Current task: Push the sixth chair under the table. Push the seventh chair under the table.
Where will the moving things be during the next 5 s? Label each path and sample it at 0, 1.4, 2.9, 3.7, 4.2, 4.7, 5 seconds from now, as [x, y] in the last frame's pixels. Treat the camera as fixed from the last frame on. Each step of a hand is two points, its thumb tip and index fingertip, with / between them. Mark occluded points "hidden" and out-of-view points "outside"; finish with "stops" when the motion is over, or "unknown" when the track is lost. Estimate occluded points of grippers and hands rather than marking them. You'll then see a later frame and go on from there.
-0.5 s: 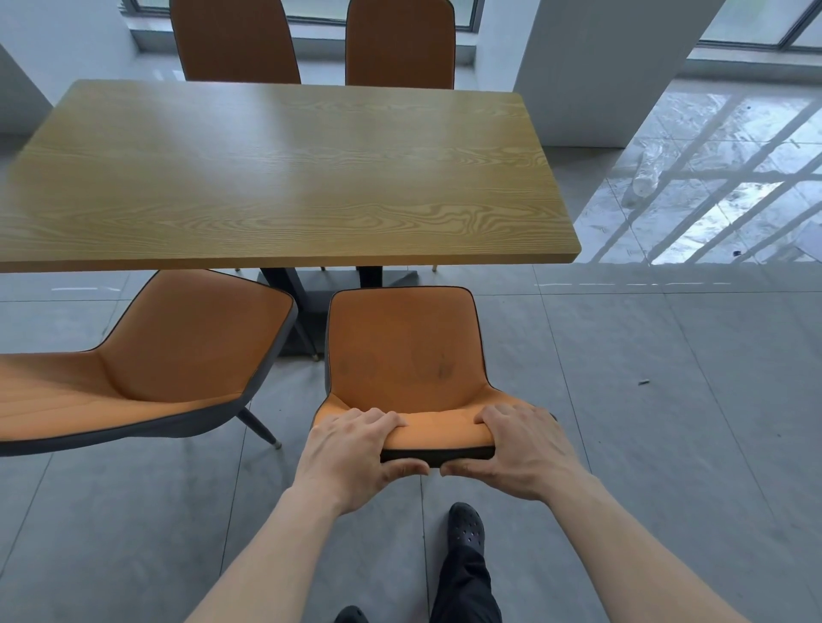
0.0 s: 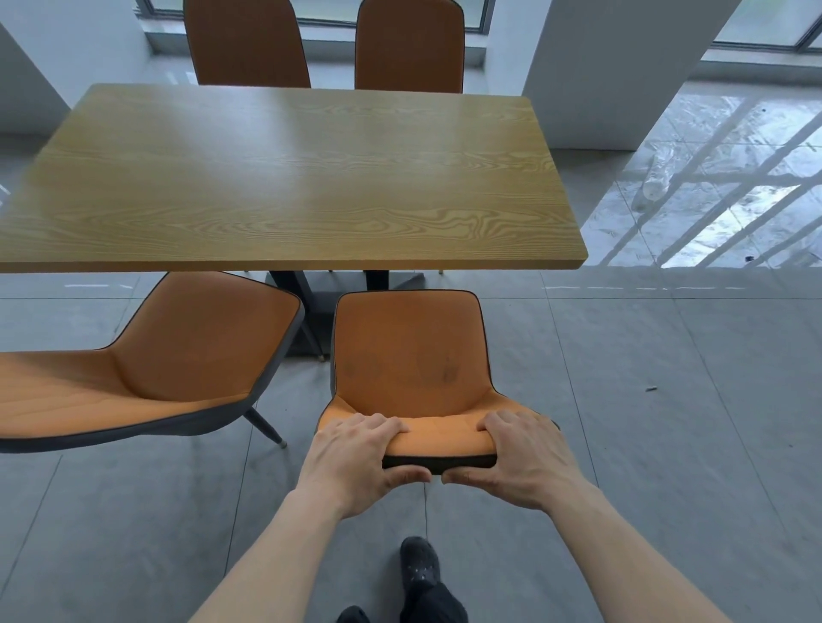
orange padded chair: [177, 367] [37, 352] [147, 395] [163, 391] [171, 392] stops
left hand: [433, 470]/[407, 425] outside outside/[7, 437] outside outside outside/[16, 415] [202, 439]/[215, 376]
right hand: [443, 478]/[478, 432] outside/[13, 370] [26, 489]/[96, 434] [14, 480]/[84, 437] [7, 487]/[79, 442] [53, 479]/[145, 412] [288, 459]/[348, 392]

